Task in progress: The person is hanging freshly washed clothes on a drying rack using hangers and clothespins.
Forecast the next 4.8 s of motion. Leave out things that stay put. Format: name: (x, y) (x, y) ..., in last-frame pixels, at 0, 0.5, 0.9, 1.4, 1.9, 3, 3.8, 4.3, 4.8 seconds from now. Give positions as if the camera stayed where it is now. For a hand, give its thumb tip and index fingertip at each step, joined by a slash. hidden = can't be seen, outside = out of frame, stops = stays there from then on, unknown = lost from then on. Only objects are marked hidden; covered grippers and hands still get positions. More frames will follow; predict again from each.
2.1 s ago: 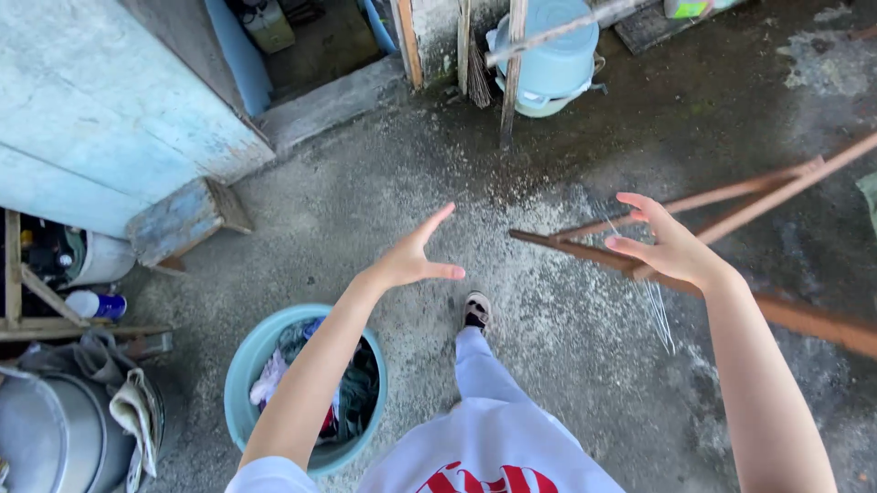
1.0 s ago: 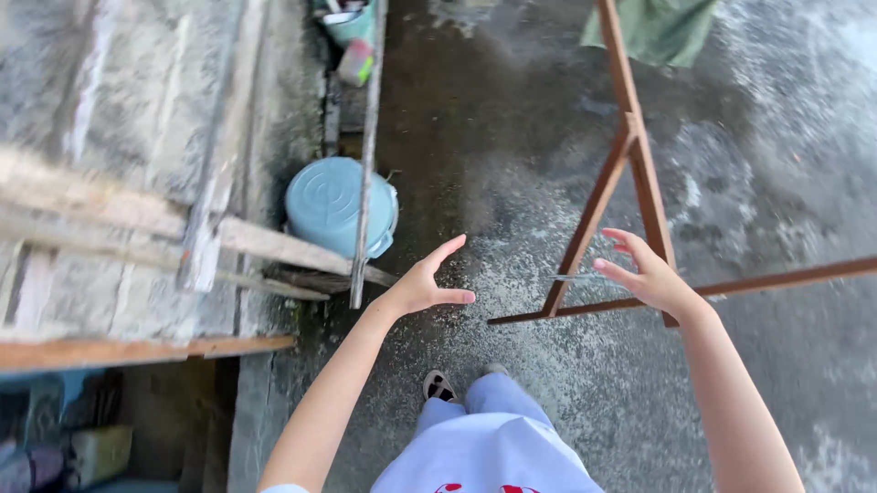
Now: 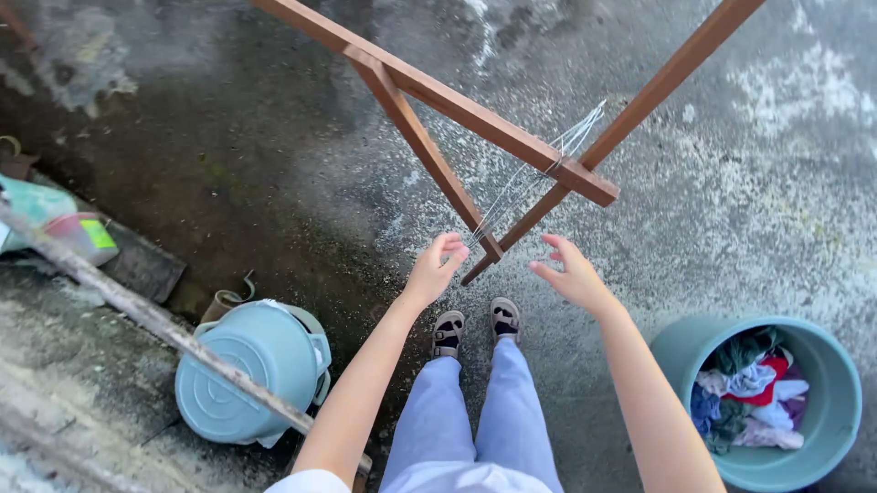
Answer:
thin wire hanger: (534, 175) (548, 181) (542, 175) (535, 173) (517, 183) (518, 195) (508, 233) (528, 280) (728, 394)
thin wire hanger: (545, 175) (563, 182) (569, 179) (570, 180) (569, 185) (564, 200) (567, 181) (583, 119) (583, 119)
left hand: (467, 252)/(459, 236) (514, 226)/(515, 217) (519, 220)/(522, 223) (519, 214)/(524, 218) (520, 218)/(525, 223) (487, 245)/(492, 253) (451, 302)/(455, 308) (511, 351)/(520, 353) (642, 420)/(639, 409)
right hand: (531, 265)/(544, 236) (516, 237)/(522, 226) (530, 235)/(522, 235) (552, 246)/(543, 239) (557, 254)/(544, 248) (562, 255)/(552, 248) (530, 255)/(550, 241) (530, 338)/(540, 287) (699, 427)/(696, 412)

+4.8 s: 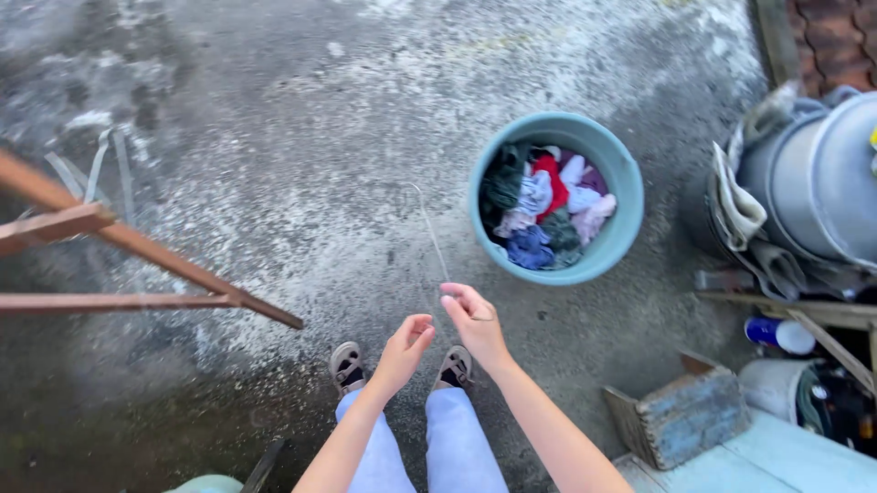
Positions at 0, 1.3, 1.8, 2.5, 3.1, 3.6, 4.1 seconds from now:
thin wire hanger: (434, 257) (580, 240) (591, 245) (621, 202) outside hidden hidden
green patterned garment: (562, 237) (562, 237) (560, 247) (773, 154) outside outside outside
left hand: (432, 331)/(431, 321) (550, 278)/(548, 266) (529, 274)/(521, 269) (705, 177)/(701, 177) outside outside outside
right hand: (445, 301)/(441, 290) (606, 223)/(603, 217) (616, 234)/(615, 227) (683, 220)/(682, 209) outside outside outside

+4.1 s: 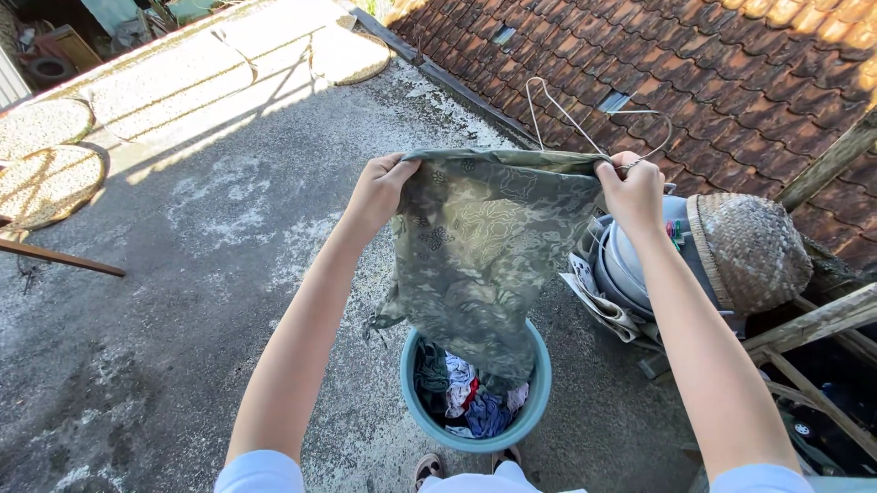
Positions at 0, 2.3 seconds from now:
thin wire hanger: (589, 140) outside
green patterned garment: (480, 246) (438, 238)
left hand: (415, 160)/(429, 166) (316, 58)/(343, 61)
right hand: (601, 163)/(605, 170) (518, 250)/(519, 265)

